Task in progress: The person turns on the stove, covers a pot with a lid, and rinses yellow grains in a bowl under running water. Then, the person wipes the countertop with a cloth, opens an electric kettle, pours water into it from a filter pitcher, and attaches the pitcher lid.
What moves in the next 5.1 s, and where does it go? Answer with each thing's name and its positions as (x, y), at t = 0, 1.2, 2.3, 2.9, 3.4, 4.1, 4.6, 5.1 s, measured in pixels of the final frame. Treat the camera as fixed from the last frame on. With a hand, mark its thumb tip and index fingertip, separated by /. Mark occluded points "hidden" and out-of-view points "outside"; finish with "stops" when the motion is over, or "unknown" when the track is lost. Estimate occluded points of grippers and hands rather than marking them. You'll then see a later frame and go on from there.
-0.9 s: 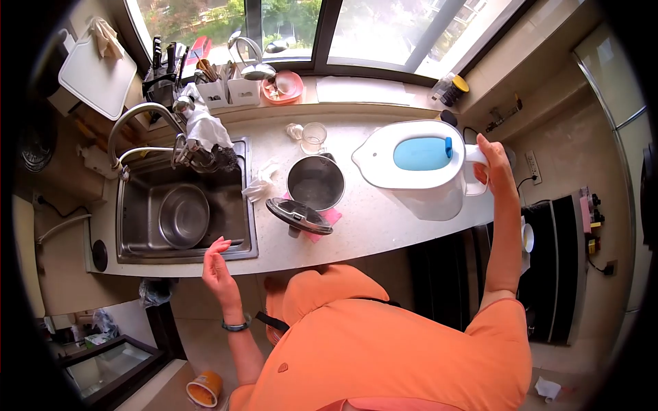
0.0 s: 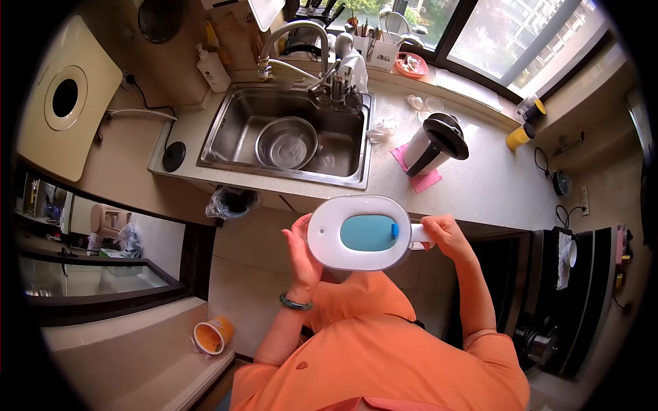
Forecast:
white filter pitcher with blue flip lid: (360, 233) (336, 139) (328, 140) (317, 127) (314, 122) (317, 113) stops
stainless steel bowl: (286, 144) (286, 144) (280, 150) (271, 145) (269, 147) (269, 118) stops
left hand: (283, 230)/(312, 213) (268, 111)/(272, 111) (254, 153)/(256, 151) (246, 149)/(248, 146) (246, 146)/(242, 147) (281, 100)/(300, 111) (289, 104)/(303, 113) (290, 105)/(303, 113)
right hand: (424, 219)/(425, 242) (383, 153)/(383, 149) (359, 143)/(362, 149) (347, 135)/(348, 135) (344, 130)/(347, 135) (348, 128)/(349, 133) (347, 128)/(346, 131) (348, 125)/(347, 127)

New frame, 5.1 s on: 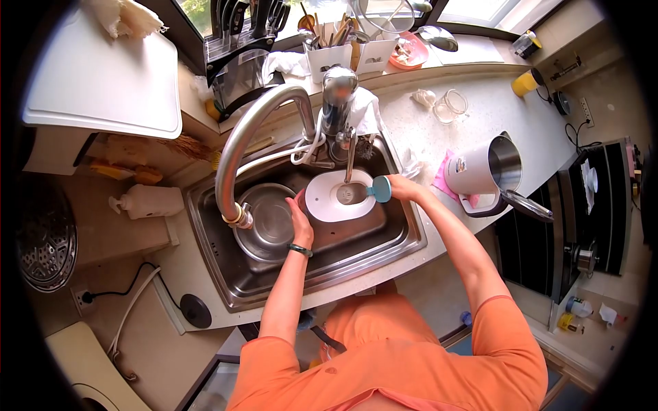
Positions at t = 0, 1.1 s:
left hand: (286, 197)/(304, 189) (283, 210)/(288, 204)
right hand: (379, 189)/(375, 186) (398, 178)/(396, 180)

